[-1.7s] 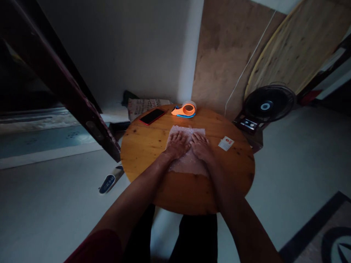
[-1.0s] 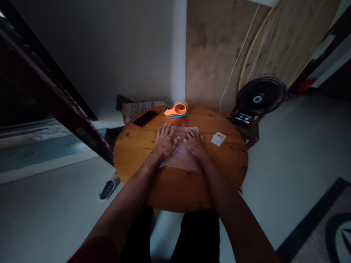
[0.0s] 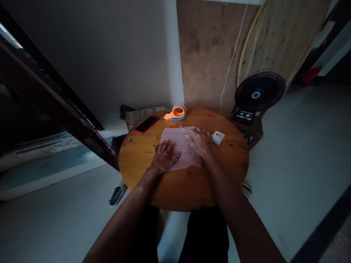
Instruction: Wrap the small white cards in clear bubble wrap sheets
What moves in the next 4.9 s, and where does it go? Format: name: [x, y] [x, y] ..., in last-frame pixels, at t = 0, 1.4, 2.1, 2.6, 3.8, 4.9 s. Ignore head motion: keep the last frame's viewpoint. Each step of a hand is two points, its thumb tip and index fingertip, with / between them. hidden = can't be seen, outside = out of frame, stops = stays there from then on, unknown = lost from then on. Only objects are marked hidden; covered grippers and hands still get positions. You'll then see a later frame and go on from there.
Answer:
small white card pack: [218, 137] [210, 125] [179, 145] [175, 146] [174, 145] [171, 144]
left hand: [179, 156]/[174, 145] [177, 154]/[172, 145] [175, 155]/[171, 144] [169, 152]/[169, 145] [168, 151]/[168, 145] unknown
right hand: [188, 137]/[189, 133] [205, 124]/[209, 115] [182, 153]/[177, 139] [179, 150]/[176, 144] [180, 149]/[176, 139] [181, 150]/[177, 139]

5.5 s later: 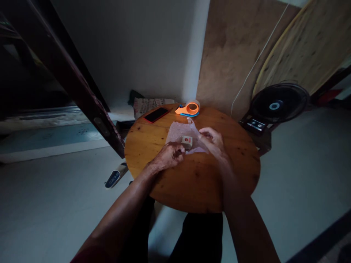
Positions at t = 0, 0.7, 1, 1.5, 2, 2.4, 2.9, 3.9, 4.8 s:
left hand: [182, 156]/[184, 157] [184, 151]/[184, 152] [183, 151]/[182, 149] [181, 147]/[181, 147] [181, 149]/[180, 149] [182, 149]/[181, 149] [181, 148]/[180, 149] [181, 146]/[181, 145] [181, 147]/[182, 145]
right hand: [198, 138]/[197, 134] [192, 154]/[190, 153] [192, 148]/[192, 151] [190, 148]/[190, 149] [190, 148]/[189, 150] [190, 151]/[188, 153] [188, 150]/[188, 151] [190, 143]/[190, 145] [190, 144]/[189, 145]

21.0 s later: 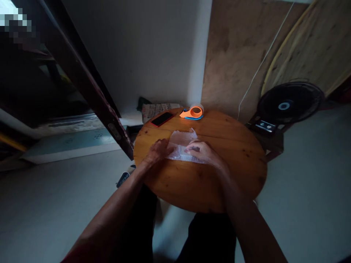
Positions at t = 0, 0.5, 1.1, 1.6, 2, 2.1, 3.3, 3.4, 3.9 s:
clear bubble wrap sheet: [183, 146] [184, 146] [187, 146] [188, 145] [188, 144] [188, 143] [192, 146] [194, 146] [191, 144]
left hand: [174, 148]/[169, 147] [175, 151]/[170, 150] [179, 148]/[178, 150] [183, 149]/[184, 150] [183, 152]/[188, 152] [186, 152]/[188, 153] [186, 154]/[193, 151] stops

